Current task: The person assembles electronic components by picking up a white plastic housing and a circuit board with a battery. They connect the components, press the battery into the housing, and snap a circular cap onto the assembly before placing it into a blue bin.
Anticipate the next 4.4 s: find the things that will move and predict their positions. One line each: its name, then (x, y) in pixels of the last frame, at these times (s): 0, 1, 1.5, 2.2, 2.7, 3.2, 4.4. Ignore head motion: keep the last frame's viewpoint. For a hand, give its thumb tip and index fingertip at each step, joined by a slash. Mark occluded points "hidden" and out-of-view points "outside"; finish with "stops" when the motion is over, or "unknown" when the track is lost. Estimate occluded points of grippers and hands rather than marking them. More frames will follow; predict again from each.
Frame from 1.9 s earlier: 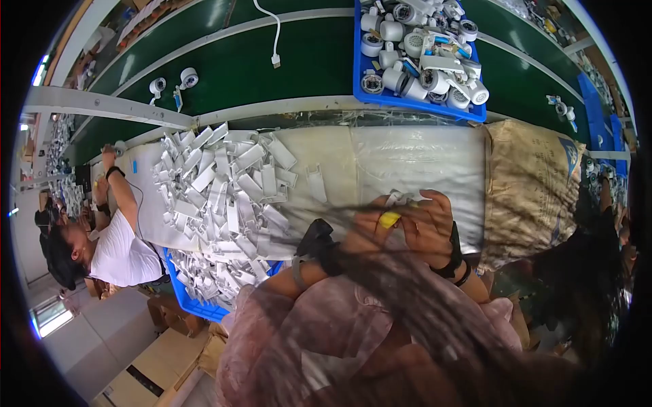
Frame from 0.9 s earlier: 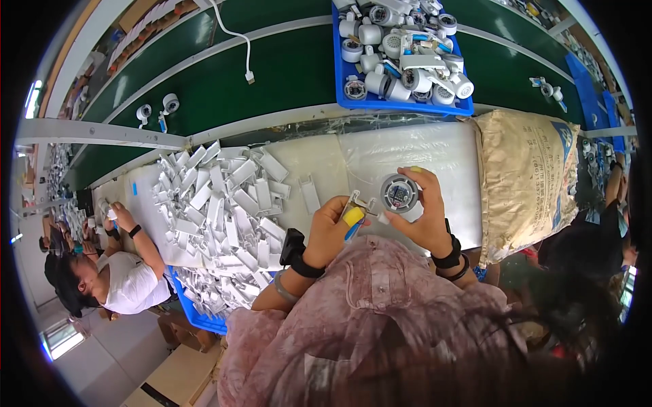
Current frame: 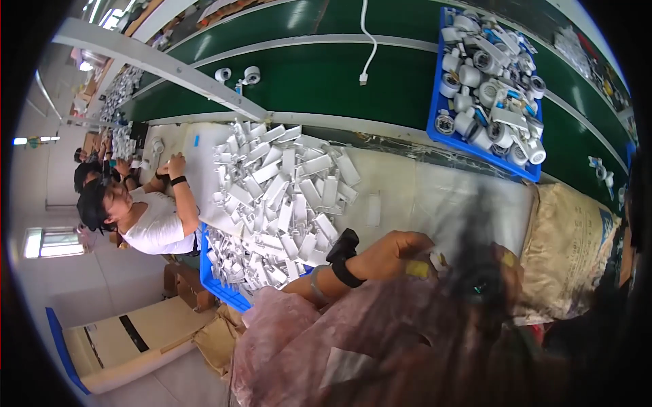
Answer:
white mini fan assembly with blue battery: (467, 282) (469, 309) (473, 233) (474, 220) (393, 109) (372, 53) (372, 53)
white mini fan assembly with blue battery: (517, 121) (517, 121) (517, 121) (517, 121) (517, 121) (516, 124) (420, 236)
left hand: (426, 274)/(435, 261) (421, 308)/(441, 295) (424, 239)/(432, 235) (421, 231)/(426, 233) (362, 115)/(365, 115) (403, 177)/(408, 164) (413, 246)/(425, 241)
right hand: (455, 291)/(500, 263) (477, 330)/(496, 298) (453, 250)/(478, 218) (449, 243)/(471, 211) (468, 192)/(474, 176) (516, 117)/(518, 115) (431, 242)/(431, 234)

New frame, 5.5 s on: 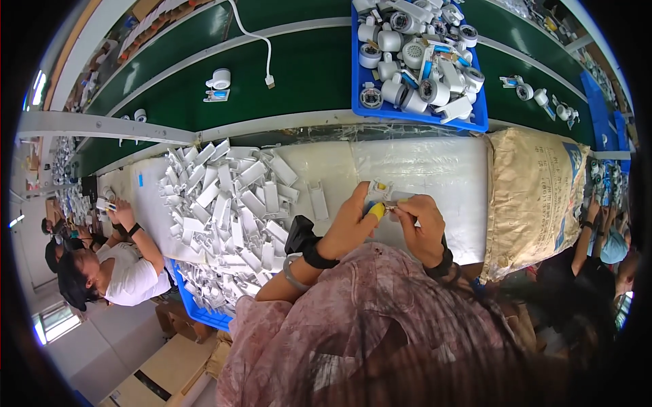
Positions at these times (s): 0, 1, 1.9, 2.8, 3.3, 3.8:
left hand: (372, 212)/(380, 191) (383, 221)/(390, 196) (388, 221)/(391, 200) (385, 215)/(389, 213) (384, 219)/(389, 216) (383, 224)/(385, 217)
right hand: (398, 211)/(400, 204) (397, 213)/(398, 206) (396, 215)/(397, 210) (393, 219)/(394, 214) stops

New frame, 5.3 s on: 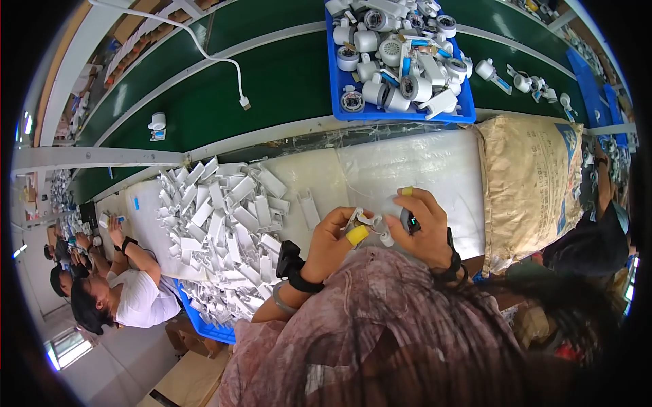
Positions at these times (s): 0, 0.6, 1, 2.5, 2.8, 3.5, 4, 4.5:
white mini fan assembly with blue battery: (385, 224) (383, 217) (383, 209) (369, 194) stops
left hand: (364, 228)/(364, 215) (362, 226)/(365, 214) (360, 220)/(363, 209) (348, 207)/(350, 199) stops
right hand: (391, 219)/(399, 200) (387, 212)/(396, 192) (387, 207)/(394, 187) (374, 195)/(383, 177) stops

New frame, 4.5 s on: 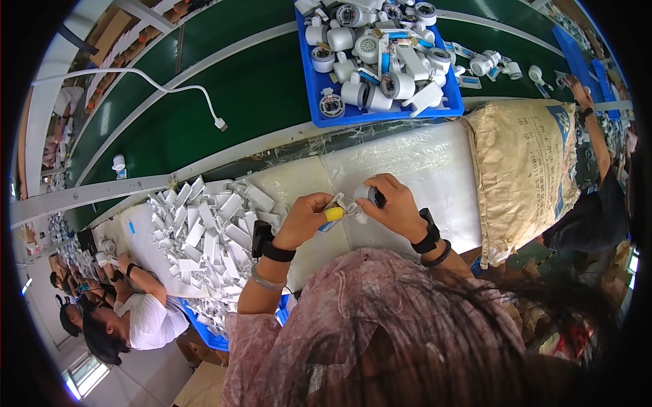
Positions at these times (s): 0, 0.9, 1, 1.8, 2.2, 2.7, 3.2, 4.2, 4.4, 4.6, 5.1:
white mini fan assembly with blue battery: (356, 202) (355, 203) (354, 203) (354, 204) (270, 131) (280, 62) stops
bunch of white mini fan assemblies: hidden hidden hidden hidden (457, 65) (457, 65) (451, 63) (452, 162) stops
white mini fan assembly with blue battery: (508, 69) (508, 69) (508, 69) (508, 69) (508, 69) (508, 69) (486, 61) (441, 157) (441, 181) stops
bunch of white mini fan assemblies: hidden hidden hidden hidden hidden (473, 87) (473, 87) (473, 87) (473, 87) (474, 96) (465, 104)
white mini fan assembly with blue battery: (538, 78) (538, 78) (538, 78) (538, 78) (538, 78) (538, 78) (538, 78) (538, 78) (538, 78) (565, 69) (517, 76)
left hand: (338, 214)/(341, 205) (338, 215)/(341, 206) (338, 215)/(341, 206) (330, 205)/(332, 199) (244, 134)/(248, 133) (321, 172)/(321, 145) (451, 53)/(445, 34) (431, 166)/(432, 153) (457, 115)/(462, 101) (460, 95)/(462, 76) (465, 108)/(463, 94)

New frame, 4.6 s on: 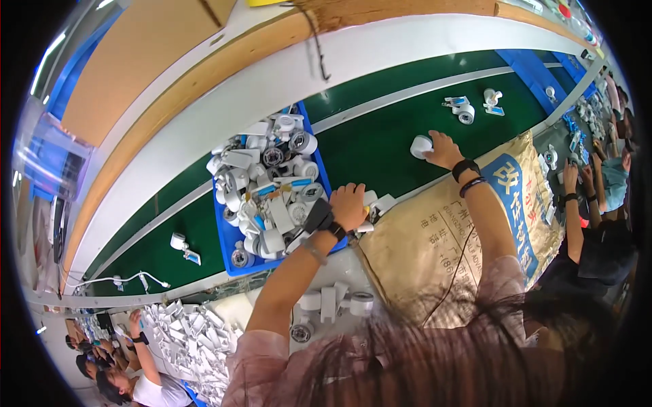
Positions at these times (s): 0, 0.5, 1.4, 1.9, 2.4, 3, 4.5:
bunch of white mini fan assemblies: (373, 208) (364, 220) (341, 301) hidden hidden hidden hidden
white mini fan assembly with blue battery: (427, 149) (386, 186) (369, 304) hidden hidden hidden hidden
white mini fan assembly with blue battery: (493, 101) (493, 101) (493, 101) (481, 101) (454, 94) (376, 198) (225, 361)
white mini fan assembly with blue battery: (461, 109) (461, 109) (461, 109) (461, 109) (445, 108) (411, 209) hidden
left hand: (363, 209)/(362, 188) (376, 218)/(379, 198) (298, 309)/(292, 291) (285, 318)/(284, 309) (289, 311)/(286, 306) (300, 324)/(299, 311) (215, 355)/(214, 341)
right hand: (424, 152)/(429, 131) (390, 191)/(396, 182) (368, 281)/(359, 269) (460, 115)/(469, 104) (427, 115)/(437, 107) (386, 209)/(378, 192) (261, 344)/(256, 337)

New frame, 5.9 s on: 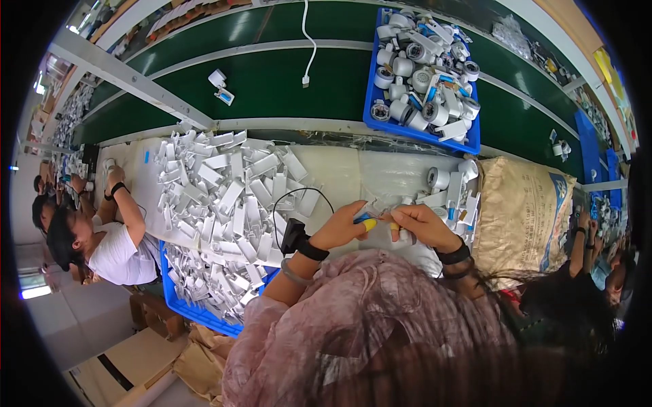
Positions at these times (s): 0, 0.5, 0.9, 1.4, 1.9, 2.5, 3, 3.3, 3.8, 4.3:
white mini fan assembly with blue battery: (379, 216) (384, 210) (387, 208) (394, 211) (396, 212) (394, 211) (390, 210) (365, 190) (315, 113) (290, 81)
white mini fan assembly with blue battery: hidden hidden hidden hidden hidden hidden (436, 236) (404, 208) (407, 213) (407, 216)
left hand: (372, 226)/(374, 208) (374, 213)/(378, 207) (373, 214)/(381, 204) (383, 225)/(389, 208) (385, 229)/(390, 213) (386, 225)/(389, 216) (380, 211)/(382, 213) (357, 175)/(366, 186) (293, 117)/(302, 118) (399, 231)/(404, 206)
right hand: (395, 214)/(383, 220) (396, 214)/(401, 207) (398, 220)/(400, 214) (396, 223)/(399, 218) (397, 224)/(398, 219) (397, 221)/(399, 216) (389, 218)/(391, 213) (394, 204)/(395, 195) (413, 208)/(413, 200) (415, 215)/(414, 206)

